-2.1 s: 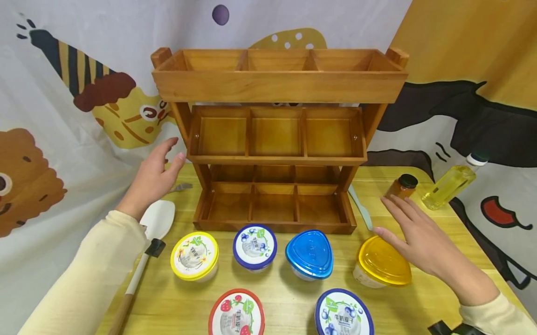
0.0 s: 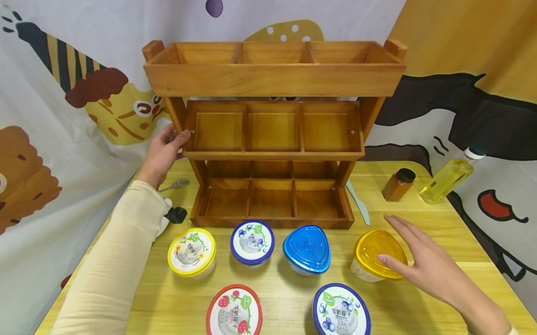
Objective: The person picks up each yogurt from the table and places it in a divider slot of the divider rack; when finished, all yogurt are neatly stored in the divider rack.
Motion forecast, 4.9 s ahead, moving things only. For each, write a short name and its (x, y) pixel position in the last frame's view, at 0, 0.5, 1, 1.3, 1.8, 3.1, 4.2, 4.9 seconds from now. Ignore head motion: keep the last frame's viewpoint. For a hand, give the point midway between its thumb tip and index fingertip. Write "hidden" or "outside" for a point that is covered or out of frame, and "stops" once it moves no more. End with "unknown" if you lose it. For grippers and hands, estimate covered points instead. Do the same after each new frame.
yogurt cup with triangular gold lid: (379, 257) (379, 257) (379, 257) (379, 256) (379, 256) (372, 219) (334, 192) (320, 192)
right hand: (384, 235) (389, 243) (390, 248) (388, 248) (384, 250) (380, 216) (341, 185) (326, 184)

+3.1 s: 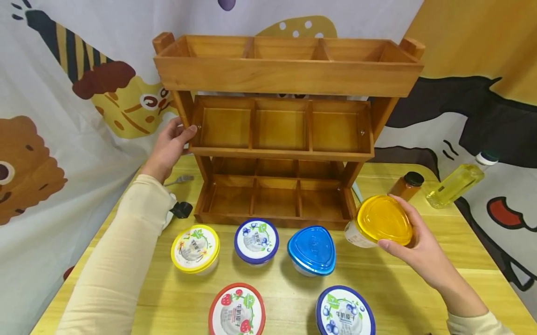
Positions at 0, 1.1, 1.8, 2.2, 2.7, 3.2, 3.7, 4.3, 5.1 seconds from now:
yogurt cup with triangular gold lid: (381, 222) (342, 194) (326, 192) (322, 194) stops
right hand: (389, 219) (348, 186) (333, 185) (330, 185) (330, 186) (337, 186) (352, 192) (347, 212) (323, 240)

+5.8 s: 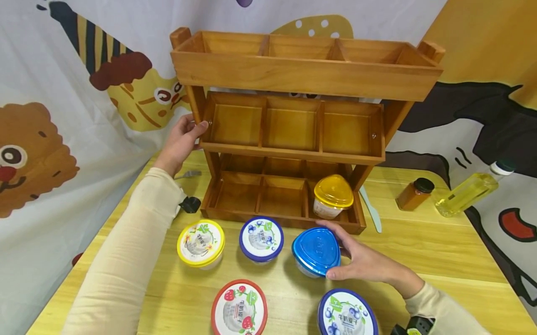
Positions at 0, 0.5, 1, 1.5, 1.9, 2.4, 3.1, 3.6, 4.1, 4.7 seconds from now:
yogurt cup with triangular blue lid: (316, 252) (316, 252) (318, 246) (317, 230) (308, 208) (296, 195) (286, 188) stops
right hand: (324, 247) (323, 248) (327, 242) (326, 226) (317, 203) (303, 188) (290, 182) (288, 183) (288, 182) (292, 178)

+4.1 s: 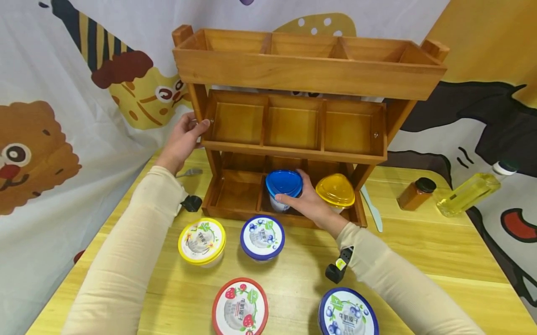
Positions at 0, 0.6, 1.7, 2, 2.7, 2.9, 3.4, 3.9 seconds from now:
right hand: (289, 181) (294, 177) (345, 229) (345, 255) (348, 279) (345, 284) (343, 286) (343, 288)

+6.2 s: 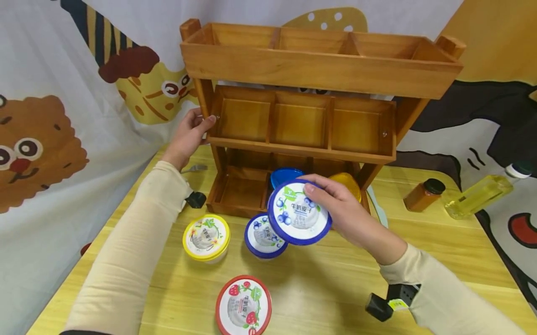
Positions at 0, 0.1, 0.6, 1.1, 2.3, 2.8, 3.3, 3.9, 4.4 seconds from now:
round blueberry yogurt cup: (300, 213) (288, 206) (252, 194) (235, 188) stops
right hand: (300, 186) (290, 181) (256, 171) (242, 166) (240, 168) (242, 167) (239, 160) (234, 168) (264, 187)

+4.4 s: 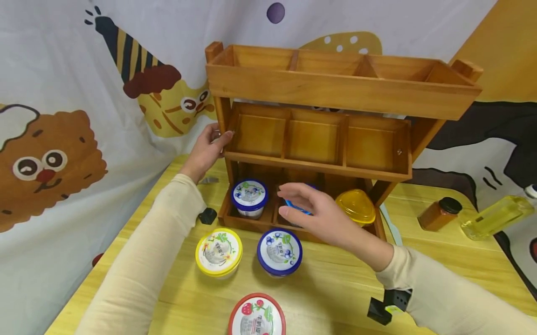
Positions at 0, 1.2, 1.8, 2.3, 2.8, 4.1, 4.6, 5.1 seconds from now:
round blueberry yogurt cup: (279, 251) (279, 251) (279, 251) (279, 251) (280, 252) (354, 208) (398, 172) (396, 149)
right hand: (281, 201) (303, 245) (290, 250) (286, 250) (286, 251) (361, 212) (406, 176) (404, 154)

